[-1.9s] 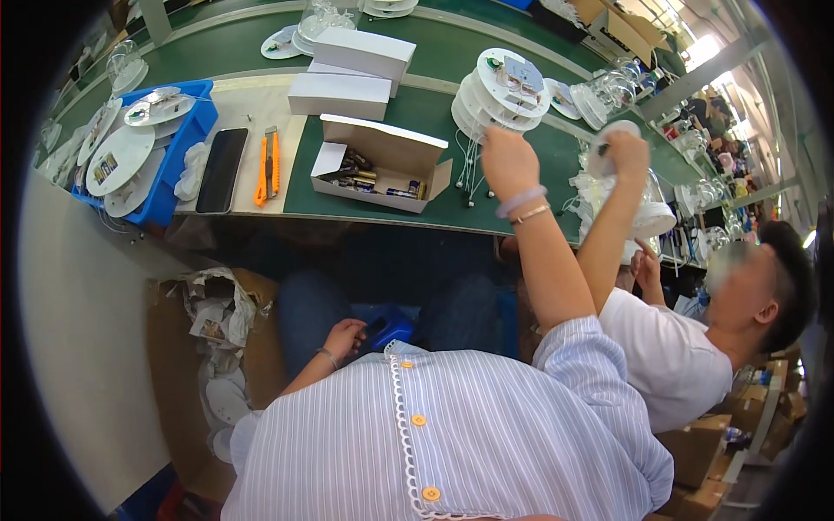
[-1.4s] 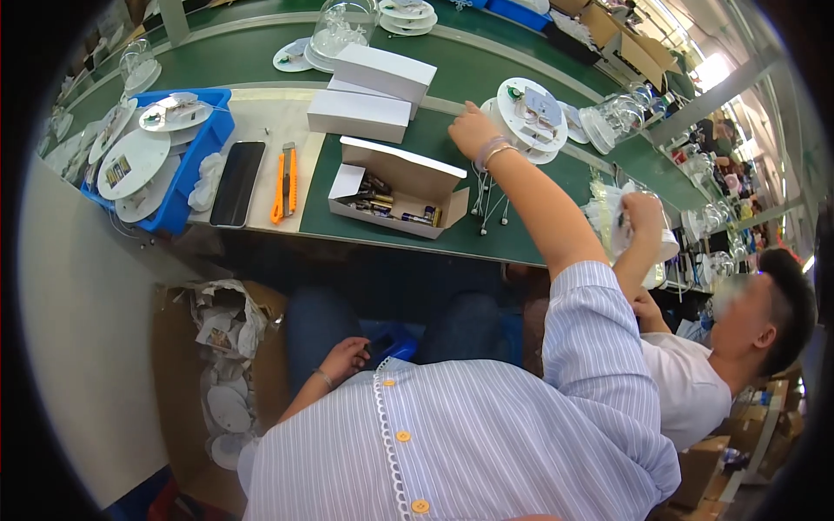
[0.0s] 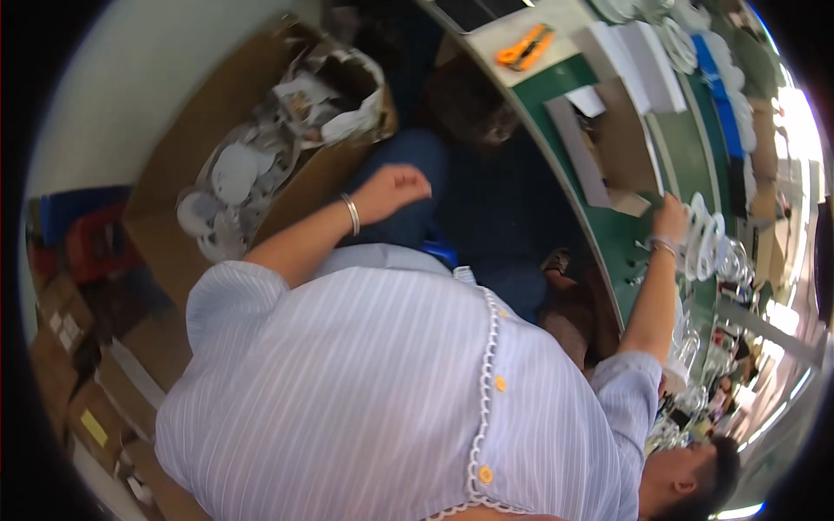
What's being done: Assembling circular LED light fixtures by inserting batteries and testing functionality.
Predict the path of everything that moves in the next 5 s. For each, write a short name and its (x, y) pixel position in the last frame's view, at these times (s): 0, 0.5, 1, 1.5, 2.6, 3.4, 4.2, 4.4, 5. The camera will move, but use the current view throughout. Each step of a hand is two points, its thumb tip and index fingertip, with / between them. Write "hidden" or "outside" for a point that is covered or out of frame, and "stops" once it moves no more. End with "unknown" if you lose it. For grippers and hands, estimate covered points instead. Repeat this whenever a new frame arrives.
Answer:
white round LED base with circuit board: hidden hidden hidden hidden (428, 5) (557, 28) (577, 40) (625, 119) (625, 120)
blue and gold AA battery: hidden hidden hidden hidden hidden hidden hidden (651, 183) (624, 203)
left hand: (426, 190)/(426, 192) (263, 206)/(260, 203) (250, 241)/(235, 237) (249, 241)/(237, 245) (357, 7)/outside (562, 5)/(546, 6) (543, 1)/outside (584, 138)/(619, 131) (585, 159)/(598, 143)
right hand: (666, 203)/(664, 194) (672, 261)/(691, 258) (642, 287)/(664, 275) (631, 298)/(657, 286) (595, 199)/(599, 192) (590, 181)/(596, 174) (581, 148)/(581, 137) (640, 180)/(638, 175) (626, 189)/(616, 181)

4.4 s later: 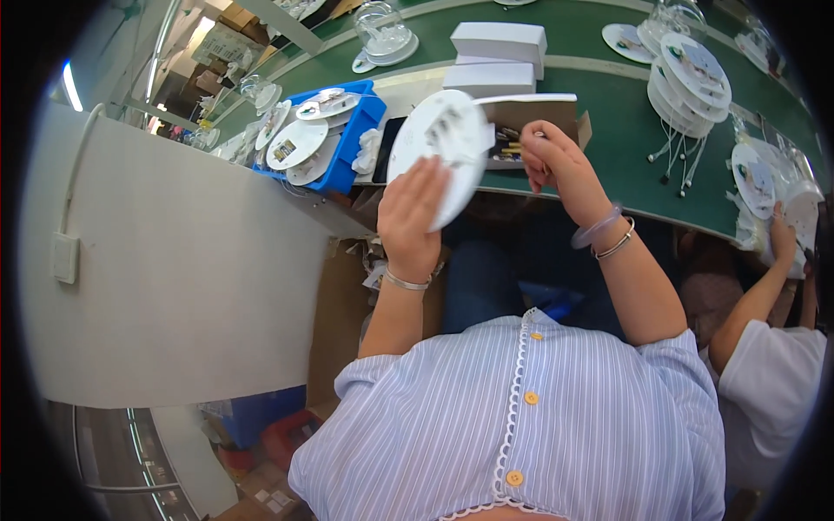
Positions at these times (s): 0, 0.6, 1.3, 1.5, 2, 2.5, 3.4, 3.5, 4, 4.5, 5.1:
white round LED base with circuit board: (438, 156) (452, 147) (465, 152) (476, 155) (475, 164) (429, 189) (435, 185) (445, 182) (461, 176) (469, 182) (477, 182)
blue and gold AA battery: (538, 134) (539, 173) (541, 159) (521, 176) (505, 199) (453, 224) (458, 213) (468, 212) hidden hidden (491, 219)
gold and black AA battery: hidden hidden hidden hidden hidden hidden (490, 150) (478, 184) hidden hidden (487, 205)
left hand: (436, 194)/(439, 168) (442, 206)/(472, 171) (467, 187)/(464, 171) (477, 189)/(477, 175) (466, 199)/(468, 184) (421, 224)/(421, 207) (410, 204)/(420, 188) (420, 201)/(430, 185) (442, 202)/(449, 184) (443, 198)/(451, 181) (471, 212)/(462, 183)
right hand: (525, 148)/(526, 144) (521, 167)/(517, 169) (544, 168)/(539, 163) (536, 177)/(535, 166) (527, 177)/(539, 144) (462, 213)/(470, 172) (500, 154)/(494, 142) (495, 182)/(490, 165) (473, 227)/(465, 212) (478, 225)/(461, 206) (509, 176)/(512, 146)

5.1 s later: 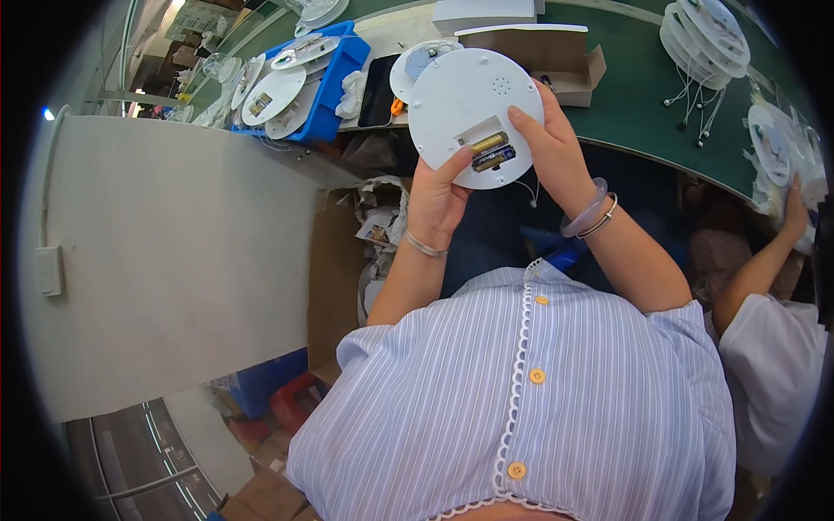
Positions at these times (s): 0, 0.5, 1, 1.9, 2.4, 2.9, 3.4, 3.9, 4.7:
white round LED base with circuit board: (476, 119) (460, 123) (450, 120) (432, 115) (457, 111) (456, 117) (472, 120) (504, 105) (315, 145)
blue and gold AA battery: (494, 159) (481, 158) (472, 155) (461, 141) (485, 148) (483, 154) (496, 156) (531, 148) hidden
gold and black AA battery: (489, 143) (475, 145) (467, 141) (453, 132) (479, 138) (477, 143) (489, 144) (525, 137) hidden
blue and gold AA battery: hidden hidden hidden (496, 83) (474, 121) (469, 132) (483, 134) (517, 126) hidden
left hand: (471, 152)/(458, 121) (463, 150)/(436, 126) (456, 146)/(426, 120) (419, 133)/(419, 120) (440, 133)/(445, 116) (435, 140)/(436, 122) (453, 140)/(454, 123) (496, 134)/(485, 111) (353, 105)/(320, 83)
right hand: (513, 110)/(514, 79) (493, 114)/(497, 94) (483, 112)/(484, 94) (501, 90)/(490, 65) (491, 120)/(497, 93) (478, 132)/(496, 77) (494, 127)/(511, 85) (529, 122)/(554, 74) (544, 262)/(542, 260)

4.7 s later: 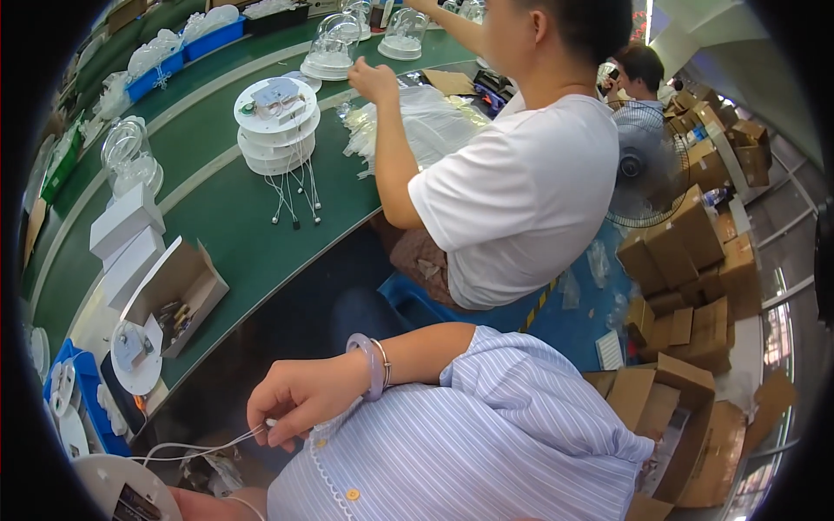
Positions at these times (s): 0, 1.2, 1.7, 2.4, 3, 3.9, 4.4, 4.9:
white round LED base with circuit board: (124, 495) (182, 384) (279, 307) (272, 273) (260, 271) (248, 251) (248, 251) (242, 258)
left hand: (113, 458)/(91, 452) (213, 424)/(174, 422) (291, 352)/(277, 317) (251, 289)/(258, 279) (290, 305)/(263, 275) (260, 300)/(257, 279) (191, 335)/(174, 323) (152, 360)/(129, 358)
right hand: (278, 445)/(279, 443) (295, 395)/(244, 338) (317, 248)/(299, 255) (319, 255)/(310, 264) (292, 245)/(282, 243) (286, 210)/(285, 205) (273, 274)/(259, 240) (268, 281)/(251, 247)

